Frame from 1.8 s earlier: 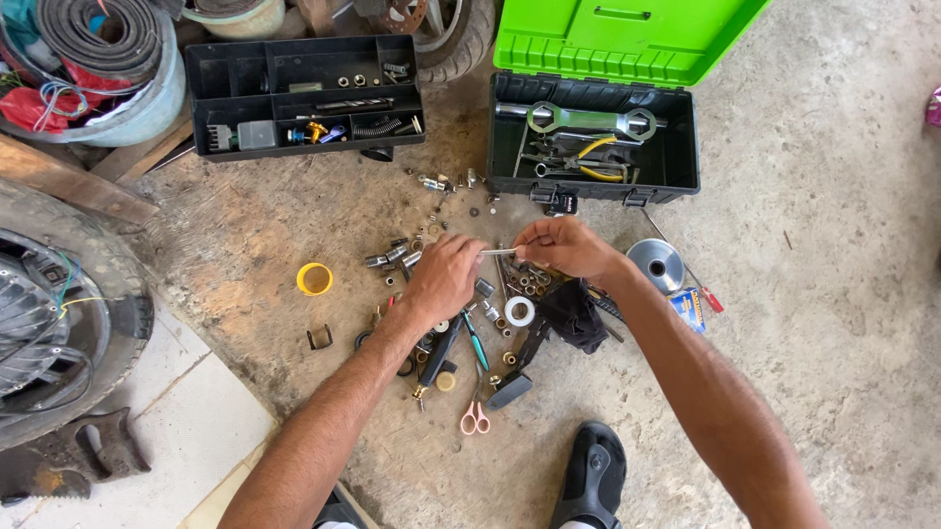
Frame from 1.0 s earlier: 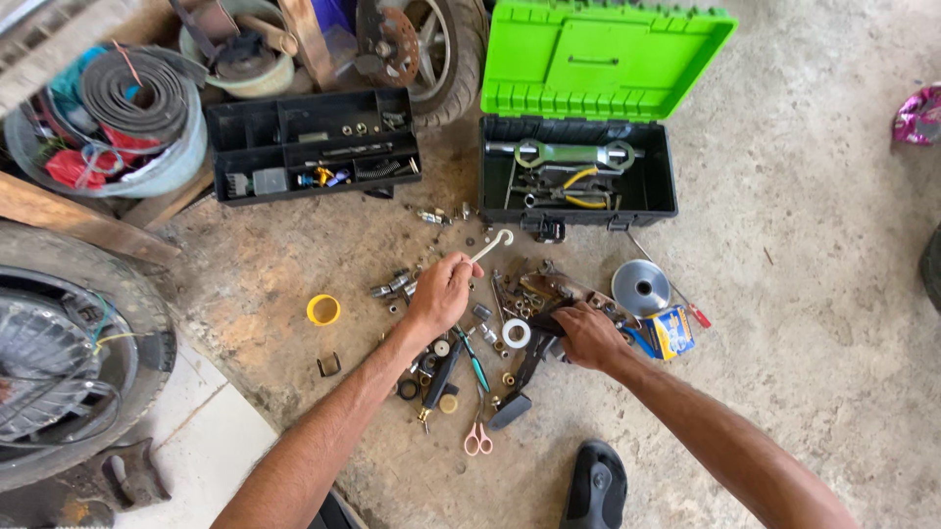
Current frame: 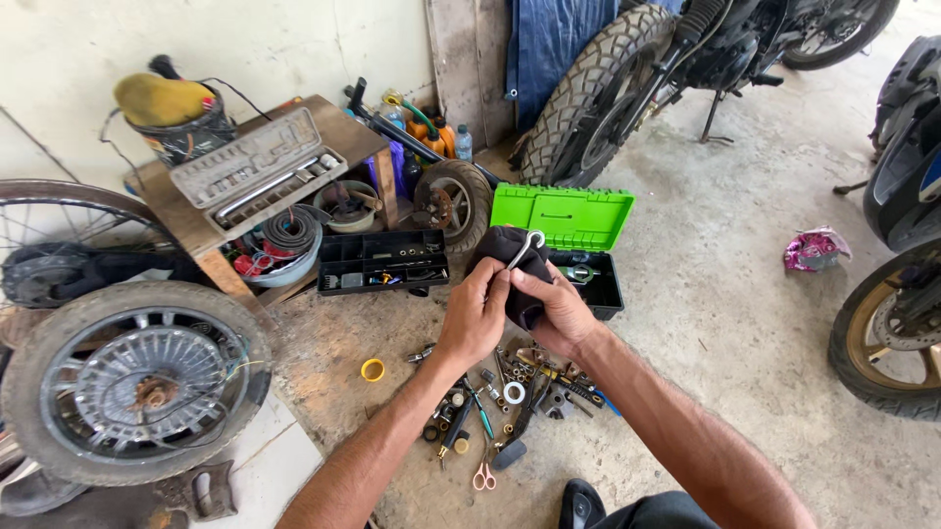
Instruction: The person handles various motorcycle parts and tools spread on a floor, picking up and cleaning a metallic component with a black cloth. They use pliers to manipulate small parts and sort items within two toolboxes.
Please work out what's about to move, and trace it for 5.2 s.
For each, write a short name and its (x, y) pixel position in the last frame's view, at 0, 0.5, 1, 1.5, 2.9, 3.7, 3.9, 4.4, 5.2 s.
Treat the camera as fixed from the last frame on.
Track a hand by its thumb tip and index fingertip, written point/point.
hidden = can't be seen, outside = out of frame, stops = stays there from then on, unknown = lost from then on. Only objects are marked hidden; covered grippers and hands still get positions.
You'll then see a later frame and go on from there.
bent silver wrench with hooked end: (520, 253) (469, 267) (463, 307) (460, 272) (486, 283) (484, 313) (479, 314) (512, 306) (513, 298)
black cloth: (515, 269) (552, 262) (492, 275) (535, 265) (529, 300) (513, 314) (511, 310) (571, 258) (546, 293)
left hand: (505, 270)/(506, 278) (462, 290)/(472, 295) (462, 309)/(467, 313) (455, 296)/(473, 294) (499, 289)/(476, 271) (479, 325)/(471, 298) (480, 317)/(463, 305) (492, 332)/(497, 331) (490, 311)/(488, 340)
right hand: (521, 271)/(508, 252) (537, 264)/(539, 238) (510, 303)/(484, 270) (555, 256)/(550, 238) (540, 313)/(529, 264) (506, 328)/(499, 285) (513, 326)/(504, 276) (560, 266)/(561, 249) (576, 274)/(546, 268)

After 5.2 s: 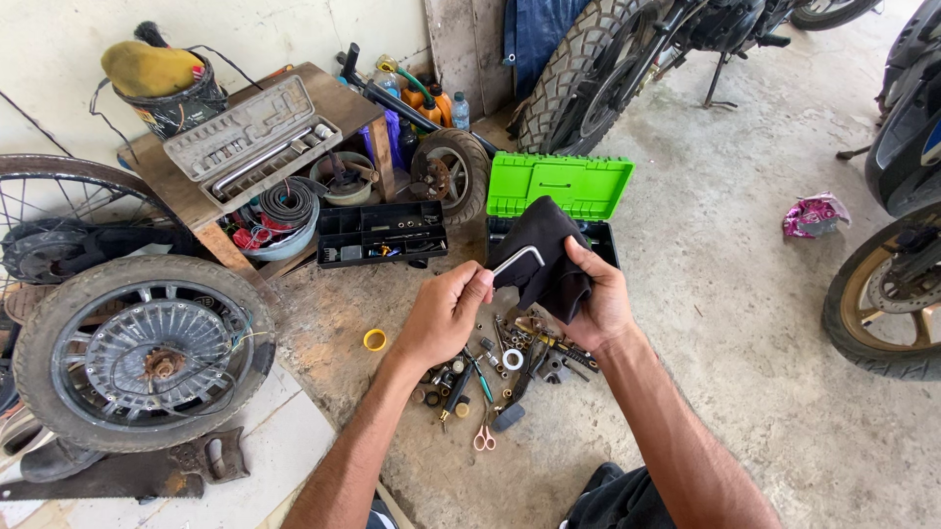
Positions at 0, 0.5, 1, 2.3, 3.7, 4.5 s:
bent silver wrench with hooked end: (510, 262) (466, 255) hidden (479, 279) (513, 269) (519, 267)
black cloth: (543, 257) (581, 227) (496, 253) (509, 243) (553, 264) (554, 258)
left hand: (487, 274)/(485, 303) (455, 263)/(454, 282) (474, 279)/(477, 278) (471, 286)/(479, 308) (502, 284)/(491, 297) (508, 283)/(498, 303)
right hand: (573, 239)/(543, 233) (592, 228)/(591, 210) (500, 294)/(476, 254) (522, 292)/(489, 251) (543, 268)/(531, 239) (544, 252)/(535, 226)

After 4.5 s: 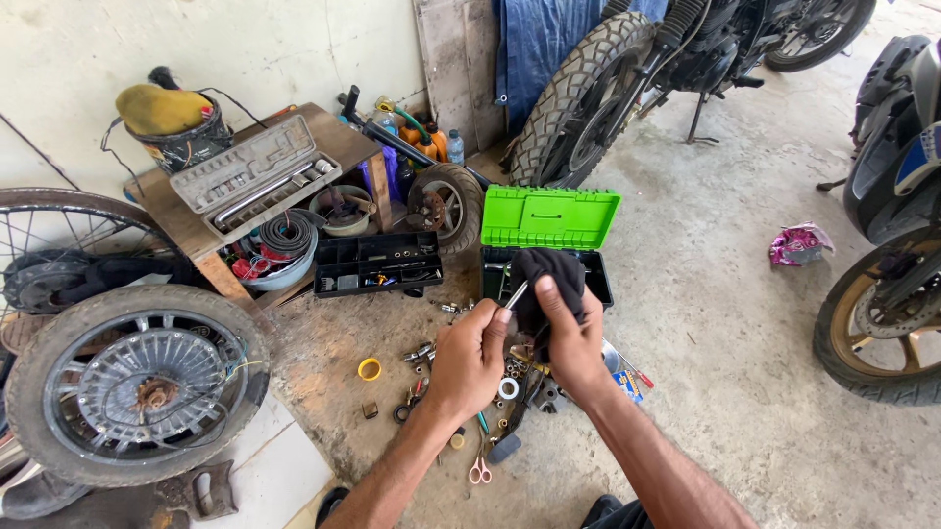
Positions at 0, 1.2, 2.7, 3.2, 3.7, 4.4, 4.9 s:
bent silver wrench with hooked end: (515, 297) (421, 245) (467, 321) (482, 329) (519, 341) (537, 296) (538, 295)
black cloth: (547, 288) (464, 288) (530, 380) (533, 399) (543, 399) stops
left hand: (505, 312)/(495, 332) (431, 261)/(435, 257) (469, 323)/(471, 327) (482, 330)/(484, 335) (522, 344)/(519, 345) (521, 300)/(518, 293) (519, 292)/(515, 289)
right hand: (539, 282)/(530, 257) (456, 294)/(459, 260) (531, 370)/(538, 361) (539, 389)/(549, 381) (532, 338)/(524, 344) (556, 289)/(554, 291) (556, 290)/(558, 291)

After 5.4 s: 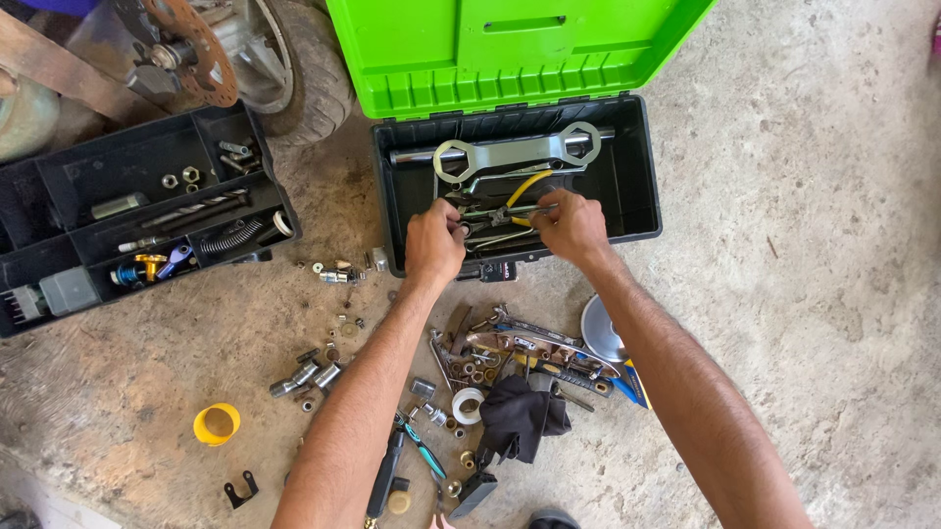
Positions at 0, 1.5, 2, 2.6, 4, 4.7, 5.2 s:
bent silver wrench with hooked end: (504, 216) (485, 230) stops
steel socket: (422, 388) (422, 388) (422, 388) (424, 380) (442, 396) (433, 393) (371, 448)
left hand: (463, 229)/(457, 219) (348, 317)/(332, 314) (315, 361)/(298, 355) (312, 379)/(300, 373) (452, 421)/(441, 387) (443, 412)/(429, 378) (386, 472)/(377, 411)
right hand: (535, 219)/(544, 206) (455, 315)/(456, 287) (434, 378)/(430, 349) (429, 395)/(422, 361) (474, 365)/(459, 359) (510, 446)/(494, 385) (528, 453)/(518, 396)

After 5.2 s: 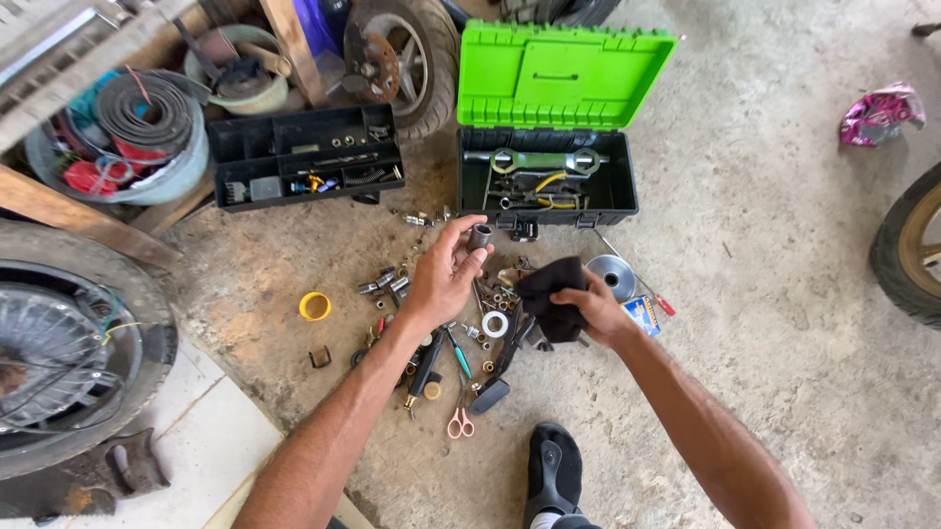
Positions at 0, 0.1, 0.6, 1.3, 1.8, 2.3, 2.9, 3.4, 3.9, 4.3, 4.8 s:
black cloth: (554, 295) (559, 282) (564, 310) outside (378, 474) (482, 383) outside (553, 414) (610, 319) (662, 456) outside
steel socket: (479, 237) (472, 235) (513, 264) (439, 361) (404, 370) (364, 380) (462, 375) (518, 431) (590, 501) (445, 400) (447, 373)
left hand: (484, 254)/(482, 223) (483, 248)/(478, 217) (537, 258)/(533, 215) (448, 357)/(452, 303) (377, 380)/(395, 311) (373, 361)/(391, 295) (476, 365)/(474, 316) (527, 418)/(526, 343) (586, 495)/(590, 425) (430, 375)/(451, 281) (470, 380)/(461, 314)
right hand: (554, 303)/(548, 277) (559, 281)/(551, 246) (555, 236)/(538, 162) (449, 490)/(469, 350) (405, 324)/(399, 228) (520, 250)/(471, 213) (493, 422)/(528, 326) (592, 327)/(562, 260) (682, 242)/(600, 243) (754, 292)/(600, 295) (502, 487)/(520, 396)

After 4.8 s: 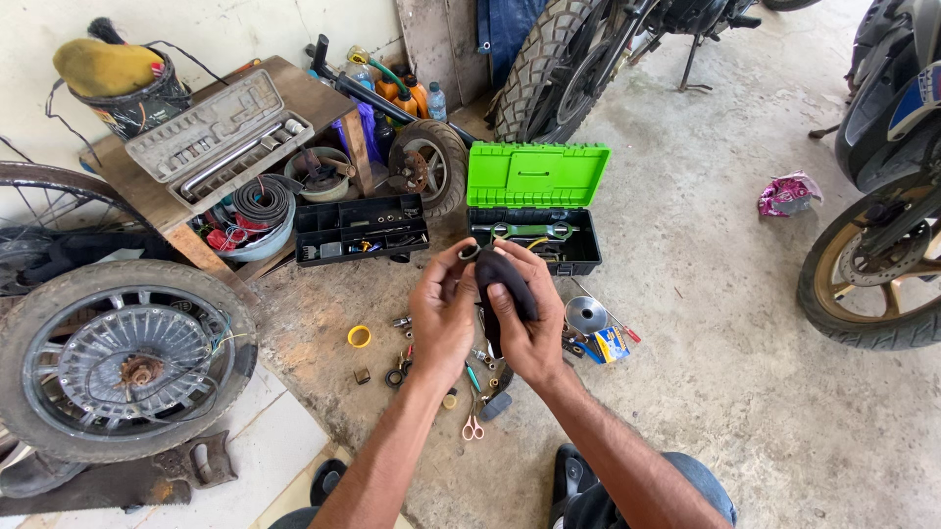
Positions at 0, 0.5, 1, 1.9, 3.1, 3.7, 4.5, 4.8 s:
black cloth: (503, 291) (521, 266) (511, 281) (511, 282) (517, 282) (513, 296) (492, 276) (503, 281)
steel socket: (469, 254) (469, 269) (465, 276) (438, 265) (479, 287) (474, 288) (410, 282) (431, 265)
left hand: (478, 272)/(473, 248) (481, 275)/(477, 251) (480, 285)/(470, 259) (433, 266)/(440, 252) (489, 295)/(475, 277) (484, 293)/(473, 279) (427, 291)/(405, 260) (445, 274)/(438, 249)
right hand: (490, 286)/(495, 254) (520, 258)/(523, 227) (500, 281)/(494, 255) (518, 255)/(506, 252) (514, 257)/(498, 246) (497, 279)/(494, 259) (502, 239)/(485, 255) (506, 251)/(498, 264)

